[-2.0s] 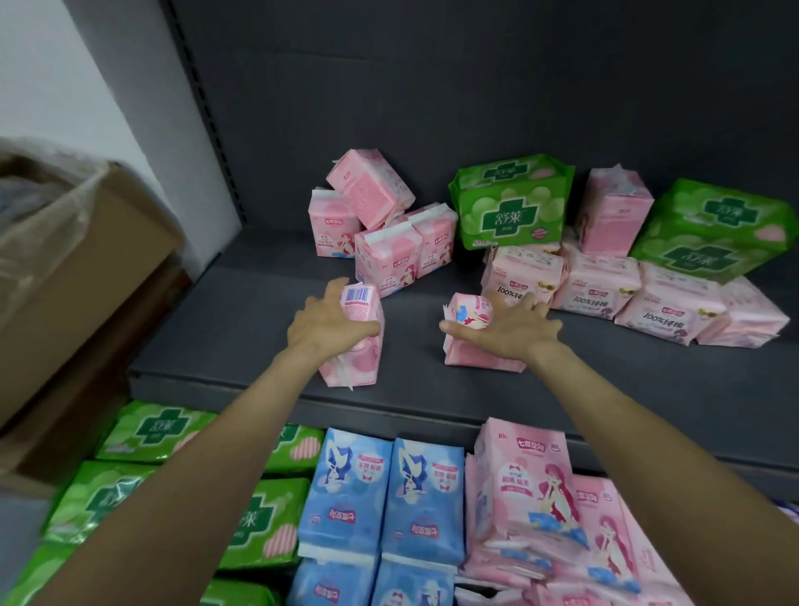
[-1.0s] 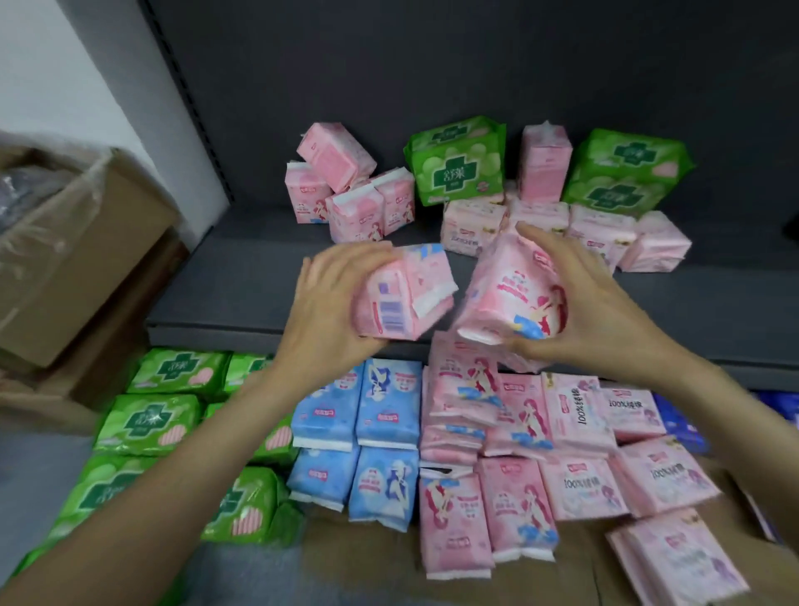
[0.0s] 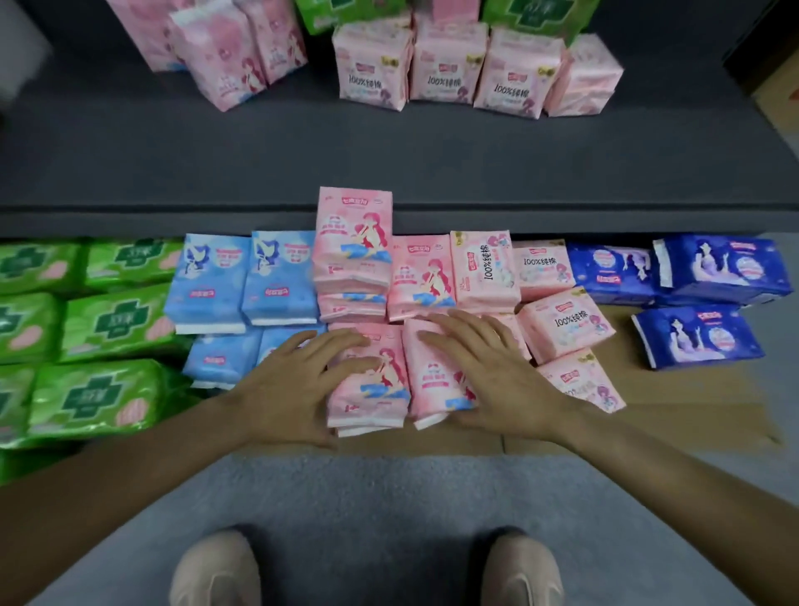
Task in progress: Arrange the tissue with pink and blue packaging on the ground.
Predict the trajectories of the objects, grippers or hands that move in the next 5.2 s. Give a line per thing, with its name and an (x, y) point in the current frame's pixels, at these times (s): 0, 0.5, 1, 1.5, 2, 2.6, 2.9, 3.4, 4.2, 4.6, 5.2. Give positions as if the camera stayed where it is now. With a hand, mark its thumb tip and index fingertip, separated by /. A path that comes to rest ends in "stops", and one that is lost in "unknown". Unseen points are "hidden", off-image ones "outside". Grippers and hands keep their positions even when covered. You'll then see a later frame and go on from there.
pink tissue pack with girl illustration: (370, 375) (361, 355) (356, 343) stops
pink tissue pack with girl illustration: (437, 369) (433, 362) (428, 350) stops
pale pink 100% cotton pack: (447, 65) (447, 65) (447, 65) (466, 37) (479, 75) (599, 186) (579, 315) (545, 330) (503, 325) stops
pale pink 100% cotton pack: (518, 75) (518, 75) (518, 75) (518, 64) (534, 99) (621, 250) (575, 274) (557, 265) (552, 272) stops
green tissue pack with cross logo: (350, 12) (350, 12) (350, 12) (350, 12) (350, 12) (350, 12) (350, 12) (350, 12) (350, 12) (350, 12) outside
green tissue pack with cross logo: (539, 15) (539, 15) (539, 15) (539, 15) (539, 15) (539, 15) (539, 15) (539, 15) (539, 15) (510, 67) (482, 93)
left hand: (351, 432)/(373, 358) (395, 390)/(388, 364) (474, 115)/(489, 67) (468, 82)/(469, 14) (464, 111)/(474, 56) (609, 187)/(561, 146) (600, 314)/(578, 259) (572, 331)/(580, 287) (512, 229)/(518, 200) (458, 63)/(457, 9) (344, 7)/outside
right hand: (444, 419)/(425, 333) (449, 366)/(435, 314) (552, 119)/(550, 82) (527, 78)/(544, 15) (538, 123)/(563, 67) (626, 242)/(648, 234) (590, 260)/(594, 244) (592, 280)/(590, 258) (571, 242)/(571, 224) (532, 43)/(578, 10) (467, 101)/(492, 34)

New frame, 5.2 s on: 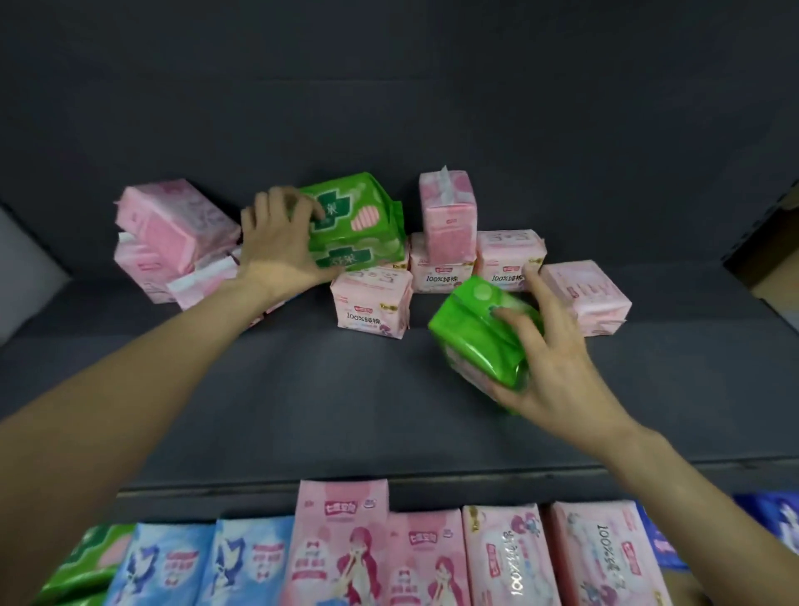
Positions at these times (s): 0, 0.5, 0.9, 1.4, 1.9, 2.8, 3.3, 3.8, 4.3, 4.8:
green tissue pack with cross logo: (350, 225) (353, 234) (203, 321) outside outside hidden hidden outside stops
green tissue pack with cross logo: (487, 335) (470, 355) (376, 356) outside (48, 582) (25, 596) stops
pink tissue pack with girl illustration: (146, 269) (146, 269) (146, 269) (146, 269) (146, 269) (146, 269) (160, 271) (147, 313) (141, 337) (300, 489)
pink tissue pack with girl illustration: (202, 285) (202, 285) (202, 285) (202, 285) (202, 285) (202, 285) (227, 303) (215, 318) (206, 330) (472, 494)
left hand: (342, 267)/(314, 211) (347, 266)/(316, 203) (213, 385)/(132, 299) outside outside (141, 319)/(122, 270) (155, 293)/(130, 240) (149, 325)/(126, 284) (152, 340)/(120, 300) (291, 478)/(307, 416)
right hand: (473, 375)/(494, 307) (475, 411)/(473, 336) (386, 449)/(355, 343) outside outside (228, 330)/(217, 256) (250, 314)/(235, 254) (231, 325)/(213, 271) (185, 348)/(210, 283) (462, 452)/(492, 411)

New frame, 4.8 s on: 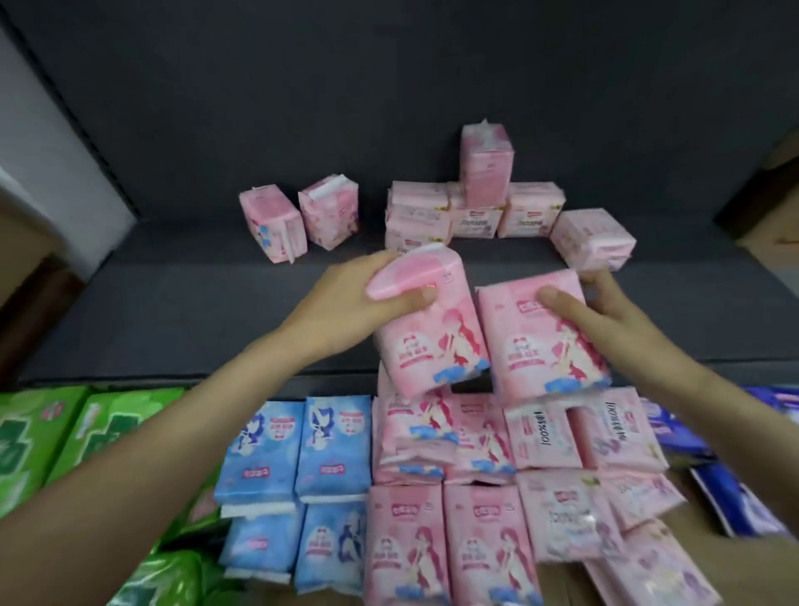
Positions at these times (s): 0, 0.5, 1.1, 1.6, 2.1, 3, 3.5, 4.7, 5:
pink tissue pack with girl illustration: (428, 321) (442, 520) (433, 542) (414, 519) stops
pink tissue pack with girl illustration: (539, 337) (495, 407) (492, 415) (494, 407) stops
pink tissue pack with girl illustration: (273, 224) (273, 224) (273, 224) (273, 224) (280, 220) (272, 248) (382, 363) outside outside
pink tissue pack with girl illustration: (330, 211) (330, 211) (330, 211) (330, 211) (330, 211) (358, 249) (490, 354) (537, 506) (495, 485)
left hand: (441, 295)/(426, 278) (466, 523)/(443, 447) (453, 512)/(447, 461) (403, 413)/(399, 398) (294, 251)/(288, 219) (284, 269)/(248, 223) (343, 399)/(388, 338) outside outside
right hand: (546, 289)/(554, 281) (502, 378)/(509, 371) (503, 417)/(513, 366) (491, 397)/(479, 366) (373, 252)/(347, 219) (359, 267)/(368, 211) (475, 373)/(478, 301) (592, 530)/(587, 494) (544, 494)/(544, 467)

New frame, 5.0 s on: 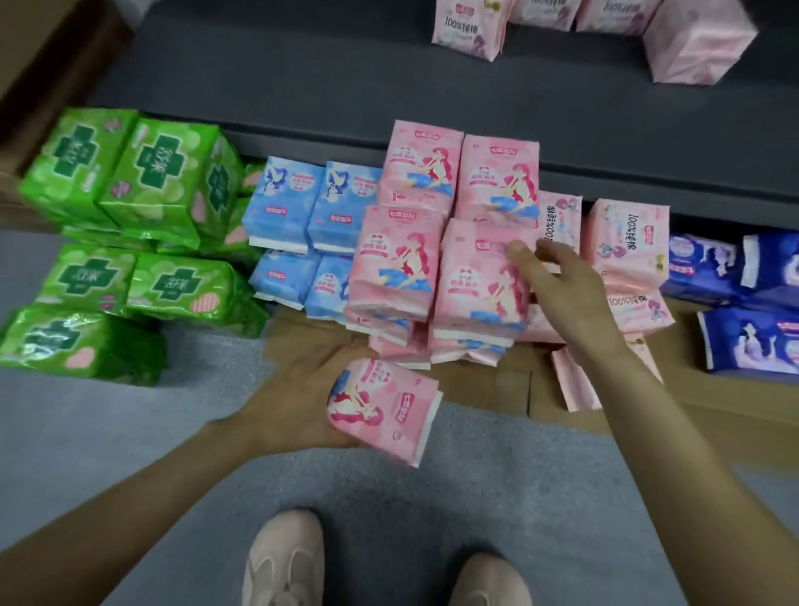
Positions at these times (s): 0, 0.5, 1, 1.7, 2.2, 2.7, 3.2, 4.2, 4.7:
pink tissue pack with girl illustration: outside outside outside outside outside (615, 21) (496, 228) (392, 398) (392, 398)
pale pink 100% cotton pack: (471, 28) (471, 28) (471, 28) (482, 13) (480, 15) outside (354, 80) (541, 300) (578, 215)
left hand: (382, 441)/(384, 350) (377, 421)/(366, 357) (435, 58)/(449, 62) (487, 23)/outside (482, 28)/outside (479, 6)/outside (347, 50)/(351, 66) (561, 297)/(532, 263) (513, 276)/(505, 234)
right hand: (513, 240)/(528, 240) (494, 285)/(525, 252) (565, 132)/(560, 129) outside outside outside (520, 185)/(539, 157) (574, 400)/(600, 301) (614, 218)/(611, 231)

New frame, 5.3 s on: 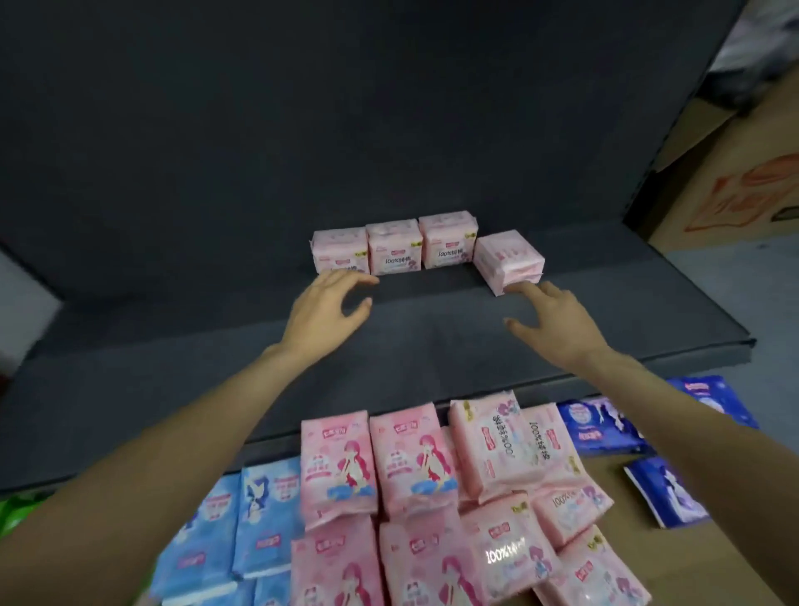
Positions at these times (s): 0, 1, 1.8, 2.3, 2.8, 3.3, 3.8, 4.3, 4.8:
pale pink 100% cotton pack: (508, 261) (506, 276) (702, 370) (737, 540) (597, 540) stops
pale pink 100% cotton pack: (340, 251) (339, 265) (535, 403) outside outside outside (505, 602) (495, 601) outside
pale pink 100% cotton pack: (395, 246) (403, 242) (617, 301) outside outside outside outside outside outside
left hand: (367, 300)/(374, 281) (392, 256)/(373, 236) (572, 308)/(551, 276) outside/(605, 544) outside outside outside outside/(532, 596) (534, 382)/(530, 360)
right hand: (506, 320)/(508, 288) (507, 265)/(514, 250) (702, 367)/(743, 326) (750, 540)/(751, 505) (625, 548)/(626, 519) outside outside outside (643, 396)/(621, 373)

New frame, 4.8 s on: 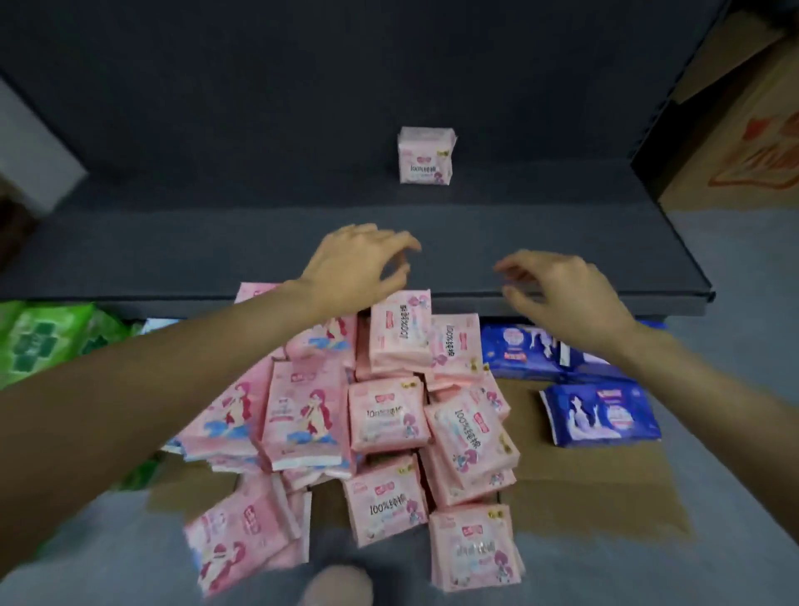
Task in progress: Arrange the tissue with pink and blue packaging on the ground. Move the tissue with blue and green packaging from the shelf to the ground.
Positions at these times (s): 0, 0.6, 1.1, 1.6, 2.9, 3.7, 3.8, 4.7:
pale pink 100% cotton pack: (426, 156) (423, 154) (418, 164) (486, 285) hidden hidden hidden hidden
left hand: (407, 260)/(417, 245) (378, 225)/(364, 194) (385, 180)/(359, 139) (442, 258)/(440, 233) unknown
right hand: (506, 288)/(497, 268) (428, 173)/(428, 126) (420, 171)/(418, 138) (491, 262)/(505, 248) unknown

